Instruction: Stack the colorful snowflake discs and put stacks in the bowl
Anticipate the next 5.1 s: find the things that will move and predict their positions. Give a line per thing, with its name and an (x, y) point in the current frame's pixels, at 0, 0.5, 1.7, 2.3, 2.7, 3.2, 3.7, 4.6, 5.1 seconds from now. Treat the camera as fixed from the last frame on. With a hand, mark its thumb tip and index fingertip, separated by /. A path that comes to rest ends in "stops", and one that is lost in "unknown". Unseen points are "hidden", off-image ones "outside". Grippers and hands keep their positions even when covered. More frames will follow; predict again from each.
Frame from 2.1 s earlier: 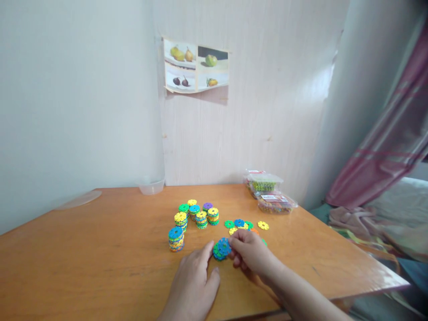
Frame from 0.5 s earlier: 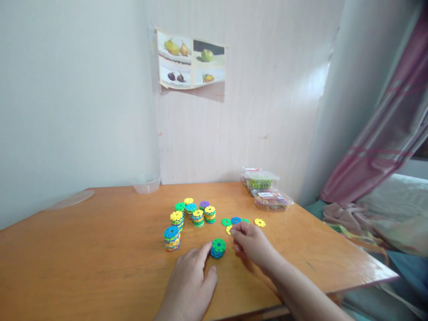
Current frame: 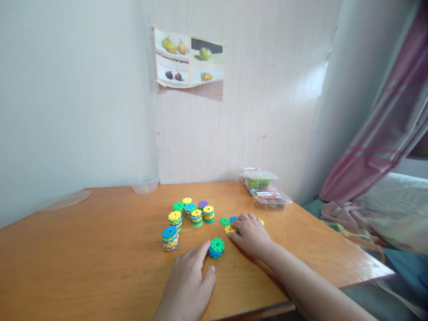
yellow snowflake disc: (229, 229) (229, 229) (228, 231) (217, 245) stops
right hand: (230, 233)/(234, 232) (230, 235)/(235, 232) (232, 228)/(232, 226) (222, 241)/(222, 243) (222, 240)/(222, 242) (228, 250)/(229, 260) (229, 224)/(229, 219) stops

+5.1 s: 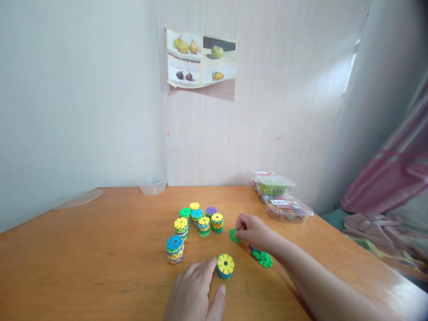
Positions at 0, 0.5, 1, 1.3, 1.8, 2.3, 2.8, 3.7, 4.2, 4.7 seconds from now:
green snowflake disc: (234, 235) (226, 263) (225, 264) (225, 264) (225, 264) (225, 264) (225, 264) hidden hidden hidden
blue snowflake disc: (246, 231) (246, 231) (246, 231) (246, 231) (246, 231) (248, 229) (229, 250) (225, 262) stops
yellow snowflake disc: (251, 236) (251, 236) (251, 236) (251, 236) (251, 236) (251, 236) (251, 236) (251, 236) (252, 233) (235, 237)
left hand: (216, 287)/(218, 262) (218, 287)/(223, 267) (222, 283)/(218, 257) (231, 280)/(228, 258) (228, 285)/(223, 250) (227, 283)/(224, 253) (227, 273)/(227, 265) (226, 279)/(225, 255) stops
right hand: (239, 236)/(240, 232) (233, 258)/(234, 253) (245, 226)/(245, 228) (245, 221)/(246, 224) (247, 231)/(248, 224) (247, 231)/(253, 230) (232, 255)/(228, 250) (253, 237)/(256, 232) (252, 235)/(255, 230) (238, 245)/(236, 236)

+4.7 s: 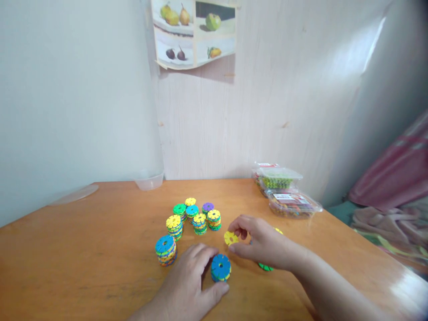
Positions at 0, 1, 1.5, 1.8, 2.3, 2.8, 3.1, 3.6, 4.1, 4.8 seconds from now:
yellow snowflake disc: (231, 238) (221, 265) (221, 265) (221, 265) hidden hidden hidden hidden hidden hidden
green snowflake disc: (258, 233) (258, 233) (257, 223) (229, 249) (221, 265) (221, 265) (221, 265) hidden hidden hidden
blue snowflake disc: (258, 245) (258, 245) (258, 245) (258, 244) (258, 242) (257, 241) (247, 241) (222, 263) stops
green snowflake disc: (267, 263) (267, 263) (267, 263) (267, 263) (267, 263) (267, 263) (267, 263) (267, 263) (267, 263) (244, 235)
left hand: (223, 285)/(221, 261) (221, 285)/(221, 258) (222, 284)/(221, 257) (224, 286)/(221, 263) (223, 286)/(222, 262) (221, 287)/(221, 257) (222, 289)/(222, 258) (225, 289)/(222, 269) (223, 287)/(222, 258) (224, 287)/(222, 260)
right hand: (235, 247)/(233, 236) (257, 235)/(262, 230) (261, 220)/(264, 225) (236, 239)/(239, 245) (238, 239)/(242, 245) (260, 247)/(262, 239) (250, 238)/(250, 238) (226, 252)/(228, 256) (265, 265)/(265, 246) (247, 234)/(250, 238)

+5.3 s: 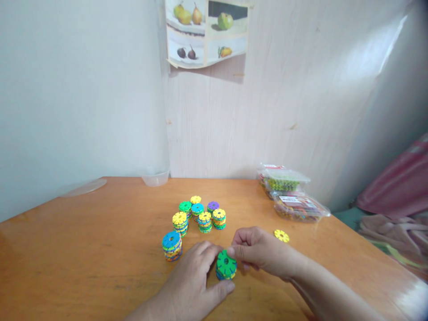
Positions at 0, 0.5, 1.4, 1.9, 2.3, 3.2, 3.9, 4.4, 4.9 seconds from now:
green snowflake disc: (263, 255) (263, 255) (258, 252) (242, 243) (228, 259) (227, 261) (227, 261) hidden hidden
orange snowflake disc: (273, 246) (273, 246) hidden hidden hidden (260, 237) (238, 247) (228, 260) (227, 259)
left hand: (230, 282)/(227, 268) (230, 280)/(228, 255) (223, 272)/(226, 257) (226, 282)/(224, 252) (227, 282)/(227, 259) (226, 280)/(224, 251) (227, 282)/(226, 256) (228, 280)/(227, 264) (227, 279)/(226, 258)
right hand: (230, 250)/(239, 256) (263, 261)/(262, 246) (264, 261)/(261, 248) (243, 237)/(247, 236) (230, 250)/(235, 248) (262, 241)/(265, 235) (238, 235)/(243, 238) (227, 244)/(233, 248) (277, 222)/(281, 227)

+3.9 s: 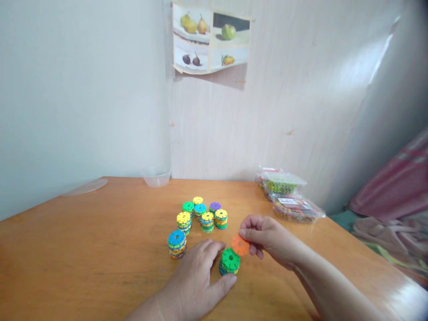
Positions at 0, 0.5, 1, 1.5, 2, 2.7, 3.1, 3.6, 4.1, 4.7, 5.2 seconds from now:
orange snowflake disc: (241, 244) (231, 256) (231, 256) (231, 256) (231, 256) hidden hidden (227, 252) (228, 255) (228, 251) (227, 239)
yellow snowflake disc: (280, 235) (280, 235) (280, 235) (278, 235) (249, 240) (233, 259) (234, 258) (224, 306) stops
stack of colorful snowflake discs: (229, 265) (229, 265) (229, 265) (229, 265) (229, 265) (229, 265) (229, 265) (228, 263) (229, 262) (227, 260) (226, 246)
left hand: (231, 278)/(228, 253) (231, 276)/(230, 261) (230, 274)/(229, 255) (230, 274)/(228, 252) (220, 252)/(225, 248) (216, 252)/(224, 253) (219, 254)/(226, 255) (217, 258)/(226, 247) (220, 264)/(232, 253) (217, 263)/(228, 253) (214, 261)/(226, 244)
right hand: (240, 233)/(245, 236) (230, 242)/(235, 246) (276, 222)/(280, 227) (279, 239)/(284, 235) (252, 235)/(256, 234) (241, 249)/(243, 246) (237, 272)/(238, 253) (236, 265)/(232, 251) (237, 284)/(229, 263) (235, 278)/(239, 267) (230, 259)/(236, 253)

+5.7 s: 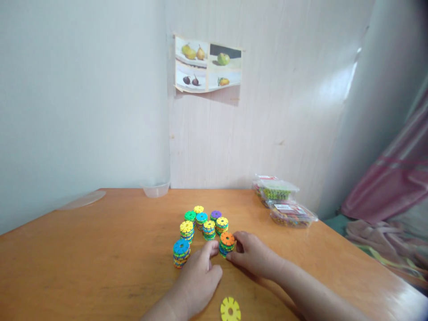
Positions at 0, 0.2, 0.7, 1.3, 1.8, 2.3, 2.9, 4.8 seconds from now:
yellow snowflake disc: (231, 311) (231, 311) (231, 312) (232, 254) (227, 237) stops
left hand: (215, 269)/(224, 247) (216, 269)/(224, 246) (213, 269)/(222, 248) (214, 268)/(222, 246) (213, 267)/(221, 243) (212, 267)/(221, 244) (217, 261)/(222, 251) (157, 196)/(154, 192)
right hand: (230, 258)/(235, 253) (230, 257)/(233, 250) (241, 319)/(239, 297) (236, 251)/(239, 253) (234, 232)/(235, 235) (239, 228)/(241, 233) (240, 229)/(245, 240) (237, 231)/(242, 243)

